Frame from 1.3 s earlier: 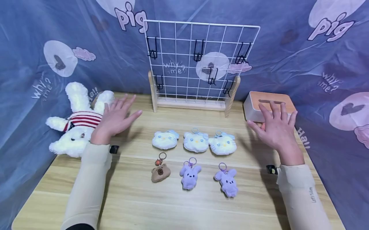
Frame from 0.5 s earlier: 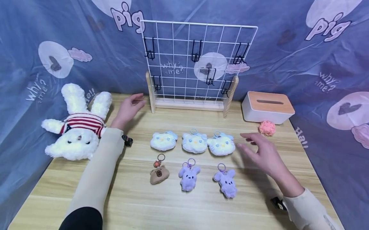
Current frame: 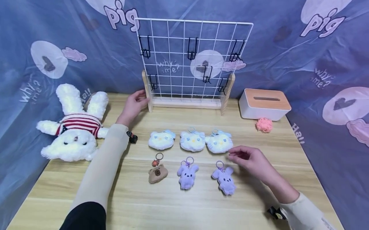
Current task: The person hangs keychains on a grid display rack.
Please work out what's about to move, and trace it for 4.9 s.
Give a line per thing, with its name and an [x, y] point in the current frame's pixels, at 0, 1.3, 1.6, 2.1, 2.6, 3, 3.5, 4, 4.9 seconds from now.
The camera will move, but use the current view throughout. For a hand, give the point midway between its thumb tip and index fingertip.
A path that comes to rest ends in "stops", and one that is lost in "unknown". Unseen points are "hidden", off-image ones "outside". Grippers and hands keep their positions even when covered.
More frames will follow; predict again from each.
purple plush bunny keychain: [225, 181] [225, 181] [224, 181] [224, 181] [227, 180] [228, 180] [226, 180] [224, 179] [220, 167]
right hand: [233, 157] [224, 166] [223, 167] [224, 167] [225, 166] [227, 166] [228, 163] [229, 161] [231, 157]

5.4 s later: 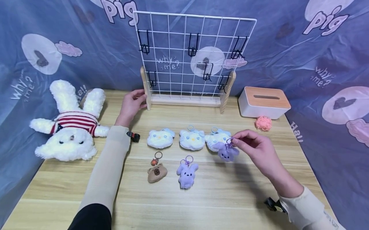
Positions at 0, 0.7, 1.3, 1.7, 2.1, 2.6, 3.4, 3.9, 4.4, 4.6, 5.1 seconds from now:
purple plush bunny keychain: [227, 152] [226, 127] [226, 118] [223, 111] [223, 107] [221, 105] [219, 102] stops
right hand: [238, 141] [238, 116] [237, 105] [234, 97] [233, 93] [232, 92] [231, 89] [231, 88] [231, 89] [232, 92] [233, 96]

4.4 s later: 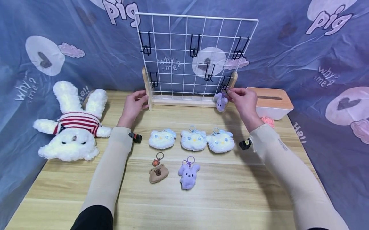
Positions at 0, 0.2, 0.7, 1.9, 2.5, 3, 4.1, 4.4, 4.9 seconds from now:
right hand: [233, 90] [233, 92] [234, 97] [223, 123] [208, 141] [202, 147] [196, 159] stops

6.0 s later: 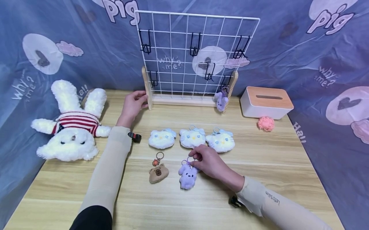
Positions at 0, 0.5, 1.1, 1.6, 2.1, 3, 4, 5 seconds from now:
purple plush bunny keychain: [188, 176] [187, 176] [188, 175] [188, 175] [188, 175] [190, 172] [192, 164] [198, 142]
right hand: [194, 162] [195, 163] [195, 163] [195, 163] [196, 162] [197, 158] [199, 152] [208, 133]

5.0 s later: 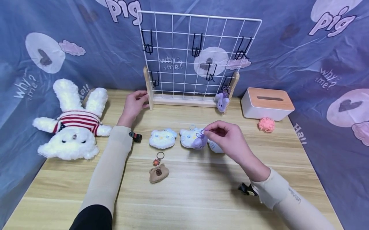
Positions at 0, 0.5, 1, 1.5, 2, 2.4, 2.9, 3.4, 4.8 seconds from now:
purple plush bunny keychain: [199, 142] [203, 130] [207, 120] [209, 113] [212, 106] [213, 100] [212, 97] [211, 97] [209, 93]
right hand: [209, 133] [215, 118] [217, 107] [219, 98] [222, 91] [223, 85] [222, 81] [220, 81] [218, 77]

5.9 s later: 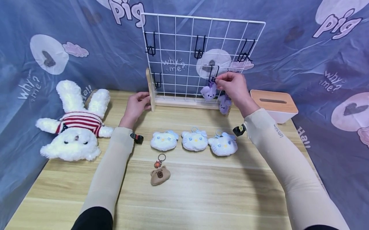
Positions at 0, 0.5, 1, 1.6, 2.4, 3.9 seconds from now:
right hand: [220, 79] [222, 79] [225, 81] [213, 100] [192, 126] [166, 160]

